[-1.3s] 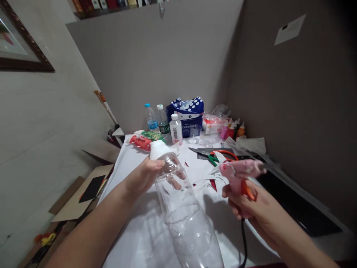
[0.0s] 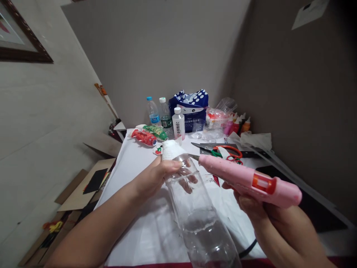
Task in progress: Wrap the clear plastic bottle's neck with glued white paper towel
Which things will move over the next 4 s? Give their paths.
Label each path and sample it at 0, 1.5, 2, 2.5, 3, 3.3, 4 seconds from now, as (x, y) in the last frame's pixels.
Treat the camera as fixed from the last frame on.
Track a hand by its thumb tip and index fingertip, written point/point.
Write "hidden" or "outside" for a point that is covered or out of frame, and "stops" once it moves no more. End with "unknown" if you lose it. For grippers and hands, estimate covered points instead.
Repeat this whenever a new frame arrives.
clear plastic bottle with white paper-wrapped neck: (193, 205) (195, 207) (195, 207) (196, 208) (194, 210) (194, 210) (191, 214)
pink hot glue gun: (251, 183) (254, 188) (250, 187) (254, 189) (256, 188) (255, 189) (236, 204)
left hand: (182, 166)/(195, 170) (187, 169)/(198, 170) (187, 171)/(199, 171) (188, 173)/(199, 171) (189, 175)/(200, 172) (188, 174)/(199, 175) (184, 181)/(198, 176)
right hand: (237, 199)/(225, 183) (235, 206)/(234, 184) (236, 206)/(230, 175) (238, 206)/(224, 188) (243, 206)/(232, 196) (239, 204)/(229, 184) (235, 203)/(255, 226)

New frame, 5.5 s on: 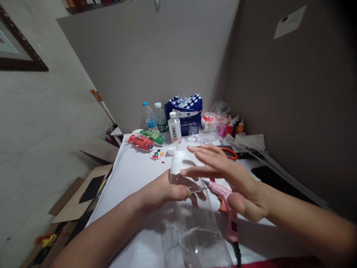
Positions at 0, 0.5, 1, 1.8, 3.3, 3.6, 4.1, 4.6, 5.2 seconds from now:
clear plastic bottle with white paper-wrapped neck: (195, 214) (192, 216) (190, 217) (176, 205) (177, 216) (177, 217) (180, 217) stops
small red-handled scissors: hidden hidden hidden (225, 164) (225, 210) (227, 204) (221, 196) (221, 193) (218, 193)
left hand: (194, 193)/(209, 181) (194, 195)/(209, 184) (198, 194)/(203, 189) (179, 172)/(186, 168) (194, 193)/(189, 182) (195, 194)/(188, 181) (198, 199)/(193, 184) (201, 197)/(197, 186) (200, 196)/(196, 184)
right hand: (230, 210)/(198, 154) (206, 184)/(191, 167) (202, 141)/(202, 152) (226, 163)/(225, 158) (223, 238)/(251, 235) (228, 228)/(244, 233) (228, 216)/(240, 214) (234, 211)/(241, 208) (228, 208)/(239, 208)

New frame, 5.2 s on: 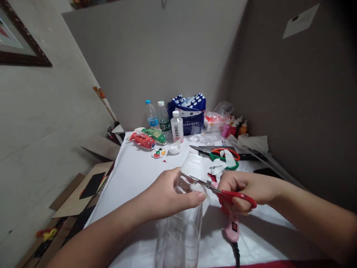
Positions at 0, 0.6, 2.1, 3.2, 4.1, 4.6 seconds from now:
clear plastic bottle with white paper-wrapped neck: (186, 216) (182, 216) (181, 220) (181, 223) (179, 225) (178, 227)
small red-handled scissors: (223, 194) (239, 200) (232, 220) (232, 221) (229, 220) (268, 157)
left hand: (205, 197)/(200, 184) (204, 197)/(199, 183) (198, 197)/(197, 199) (198, 201)/(196, 201) (197, 206)/(195, 207) (196, 203)/(197, 215)
right hand: (234, 210)/(244, 209) (238, 227)/(246, 224) (243, 256)/(248, 240) (240, 256)/(248, 242) (247, 263)/(249, 238) (256, 177)/(244, 178)

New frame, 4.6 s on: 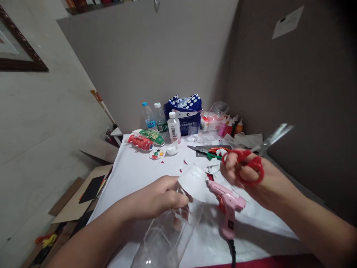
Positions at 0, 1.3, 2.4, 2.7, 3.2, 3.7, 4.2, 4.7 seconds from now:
clear plastic bottle with white paper-wrapped neck: (170, 226) (171, 214) (182, 215) (180, 210) (183, 211) (181, 210) (181, 207) (183, 207)
small red-handled scissors: (254, 155) (200, 149) (198, 148) (208, 143) (206, 159) (213, 145) (228, 163) (229, 162)
left hand: (187, 202)/(190, 213) (191, 185)/(194, 186) (189, 171)/(201, 190) (182, 162)/(195, 178) (183, 163)/(195, 176) (179, 160)/(192, 172) stops
right hand: (243, 174)/(233, 176) (189, 165)/(188, 153) (187, 160)/(189, 155) (195, 151)/(196, 145) (200, 166)/(200, 158) (204, 153)/(204, 151) (228, 166)/(228, 161) (219, 162)/(215, 162)

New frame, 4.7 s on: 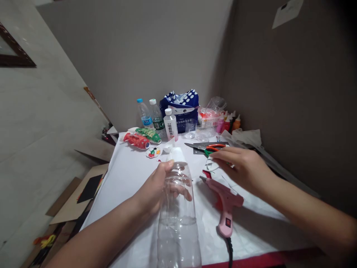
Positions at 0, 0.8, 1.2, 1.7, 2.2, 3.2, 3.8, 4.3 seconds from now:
clear plastic bottle with white paper-wrapped neck: (178, 210) (179, 222) (178, 221) (176, 219) (174, 216) (176, 219) (173, 217) (163, 201)
left hand: (173, 159)/(187, 170) (179, 171)/(189, 184) (178, 168)/(188, 164) (189, 175)/(188, 166) (182, 168)/(188, 172) (181, 170)/(191, 179) (176, 168)/(190, 179) (171, 172)/(173, 172)
right hand: (216, 160)/(212, 160) (199, 176)/(195, 184) (200, 172)/(195, 177) (192, 171)/(191, 175) (187, 170)/(185, 173) (198, 154)/(203, 167) (184, 150)/(179, 142) (224, 158)/(223, 155)

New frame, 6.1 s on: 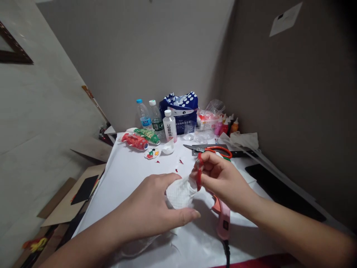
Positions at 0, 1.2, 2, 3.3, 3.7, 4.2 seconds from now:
clear plastic bottle with white paper-wrapped neck: (165, 211) (166, 196) (166, 195) (166, 195) (166, 203) (165, 212)
small red-handled scissors: (200, 171) (200, 206) (201, 206) (206, 199) (212, 206) (216, 209)
left hand: (199, 211)/(189, 189) (179, 185)/(172, 170) (179, 186)/(171, 171) (181, 188)/(174, 169) (187, 196)/(180, 176) (181, 215)/(182, 192)
right hand: (193, 173)/(201, 167) (192, 222)/(214, 232) (194, 220)/(215, 225) (198, 214)/(221, 222) (206, 216)/(223, 227) (217, 223)/(223, 235)

